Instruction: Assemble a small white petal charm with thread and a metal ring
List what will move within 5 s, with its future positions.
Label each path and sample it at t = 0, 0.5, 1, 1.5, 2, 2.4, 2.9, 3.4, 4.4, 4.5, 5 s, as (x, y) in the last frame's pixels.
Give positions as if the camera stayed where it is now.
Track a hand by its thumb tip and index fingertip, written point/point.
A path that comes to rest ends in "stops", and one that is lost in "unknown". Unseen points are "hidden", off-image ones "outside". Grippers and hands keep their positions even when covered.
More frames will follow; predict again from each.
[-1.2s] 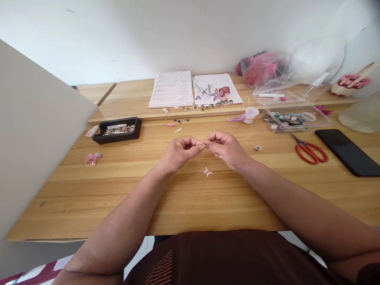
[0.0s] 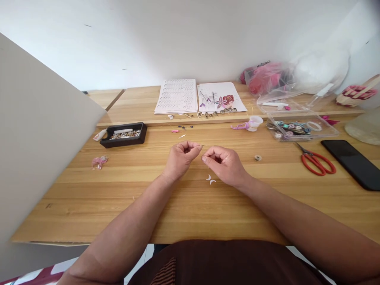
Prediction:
thin thread-wrapped wire petal piece: (203, 146) (210, 155) (206, 151) (205, 148) (209, 155) (208, 151) (206, 152) (210, 156) (205, 146) (203, 146) (209, 154)
left hand: (204, 145)/(200, 149) (211, 155)/(206, 157) (207, 152)/(203, 154) (207, 150)/(202, 152) (210, 156)/(205, 157) (210, 152)/(204, 155) (207, 152)/(202, 154) (211, 156)/(206, 158) (206, 147)/(201, 151) (204, 146)/(200, 150) (211, 153)/(206, 156)
right hand: (203, 158)/(206, 163) (213, 145)/(215, 149) (207, 157)/(209, 161) (205, 153)/(210, 156) (211, 150)/(214, 155) (208, 149)/(212, 153) (209, 153)/(211, 158) (211, 149)/(213, 153) (205, 155)/(210, 158) (204, 156)/(209, 161) (211, 148)/(210, 152)

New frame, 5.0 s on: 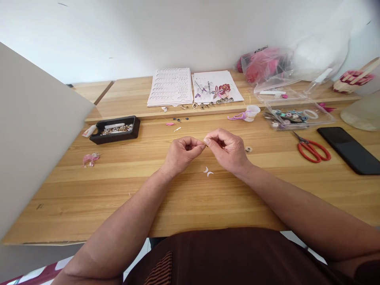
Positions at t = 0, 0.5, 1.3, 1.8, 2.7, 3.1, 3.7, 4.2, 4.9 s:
thin thread-wrapped wire petal piece: (206, 146) (206, 143) (205, 145) (201, 141) (198, 139) (201, 145) (201, 142) (199, 139) (197, 138)
left hand: (208, 145)/(202, 148) (207, 144)/(204, 145) (206, 146)/(201, 149) (202, 142)/(197, 145) (201, 140)/(194, 143) (202, 146)/(197, 148) (203, 143)/(197, 146) (201, 138)/(194, 143) (200, 137)/(193, 142)
right hand: (207, 139)/(207, 143) (208, 138)/(207, 142) (203, 141)/(206, 143) (204, 148)/(204, 151) (203, 147)/(204, 150) (208, 143)/(206, 147) (202, 146)/(206, 150) (200, 143)/(203, 146) (201, 149)/(204, 154)

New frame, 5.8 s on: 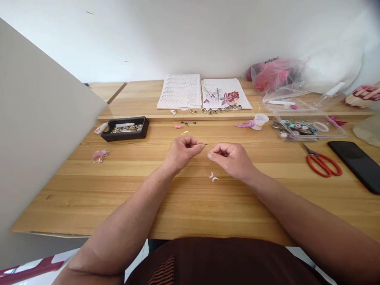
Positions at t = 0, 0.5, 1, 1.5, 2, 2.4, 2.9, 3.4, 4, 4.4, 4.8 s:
thin thread-wrapped wire petal piece: (206, 144) (212, 155) (205, 144) (210, 154) (208, 145) (207, 147) (212, 154) (206, 143) (213, 155) (209, 148) (207, 148)
left hand: (207, 144)/(201, 148) (211, 158)/(206, 158) (207, 144)/(201, 147) (210, 156)/(204, 157) (210, 146)/(203, 149) (206, 148)/(201, 150) (212, 157)/(208, 157) (206, 144)/(201, 147) (213, 157)/(208, 157) (210, 149)/(205, 151) (207, 150)/(202, 151)
right hand: (208, 155)/(211, 160) (214, 147)/(213, 150) (211, 154)/(213, 159) (216, 147)/(214, 152) (209, 153)/(214, 158) (214, 153)/(211, 157) (213, 147)/(213, 151) (207, 157)/(210, 162) (213, 148)/(214, 152) (207, 151)/(212, 154) (210, 153)/(211, 156)

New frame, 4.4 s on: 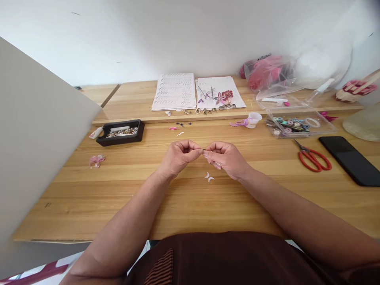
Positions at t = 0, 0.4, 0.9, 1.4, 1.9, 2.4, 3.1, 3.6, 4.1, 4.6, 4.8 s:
thin thread-wrapped wire petal piece: (204, 150) (202, 149) (206, 154) (200, 145) (206, 157) (204, 148) stops
left hand: (205, 150)/(200, 152) (202, 151)/(197, 152) (206, 156)/(201, 157) (201, 145)/(196, 148) (208, 161)/(204, 160) (205, 148)/(200, 151) (205, 147)/(201, 150) (204, 148)/(203, 149) (205, 148)/(203, 147) (207, 151)/(205, 150) (208, 151)/(204, 151)
right hand: (202, 153)/(207, 155) (204, 154)/(206, 157) (204, 151)/(208, 154) (200, 156)/(204, 160) (206, 152)/(207, 155) (203, 151)/(210, 154) (203, 148)/(206, 152) (207, 146)/(209, 149) stops

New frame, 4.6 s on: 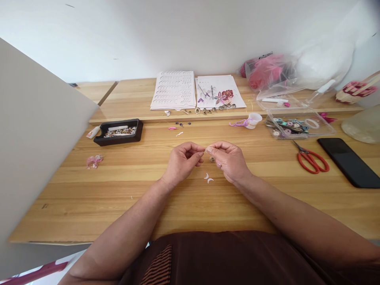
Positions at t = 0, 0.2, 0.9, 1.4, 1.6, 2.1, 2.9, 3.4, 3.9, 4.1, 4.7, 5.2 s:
left hand: (207, 153)/(204, 151) (208, 153)/(204, 152) (208, 150)/(203, 153) (207, 149)/(203, 150) (206, 149)/(203, 152) (205, 148)/(201, 151) (203, 152)/(199, 154) (206, 154)/(201, 157) (200, 150)/(196, 151) (205, 157)/(201, 158) (205, 148)/(199, 153) (206, 149)/(203, 149)
right hand: (206, 147)/(211, 151) (207, 147)/(211, 151) (206, 147)/(210, 151) (206, 147)/(211, 152) (206, 147)/(210, 152) (205, 148)/(210, 153) (208, 152)/(207, 155) (205, 150)/(208, 152) (205, 158)/(205, 161) (208, 153)/(208, 154) (206, 154)/(206, 150) (205, 147)/(210, 150)

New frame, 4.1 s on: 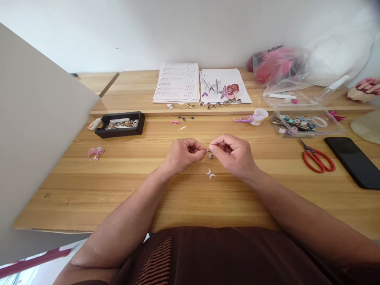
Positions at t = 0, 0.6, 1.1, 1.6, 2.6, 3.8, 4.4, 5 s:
thin thread-wrapped wire petal piece: (208, 151) (208, 144) (209, 143) (208, 142) (208, 143) (211, 151) (207, 150) (204, 141)
left hand: (208, 152)/(204, 153) (209, 143)/(202, 147) (210, 144)/(206, 144) (210, 144)/(206, 145) (209, 143)/(205, 146) (210, 152)/(205, 153) (204, 152)/(203, 152) (204, 142)/(199, 144)
right hand: (211, 148)/(212, 150) (209, 149)/(210, 145) (209, 142)/(214, 146) (209, 142)/(214, 145) (209, 142)/(214, 146) (210, 143)/(213, 146) (210, 151)/(210, 153) (203, 153)/(207, 156)

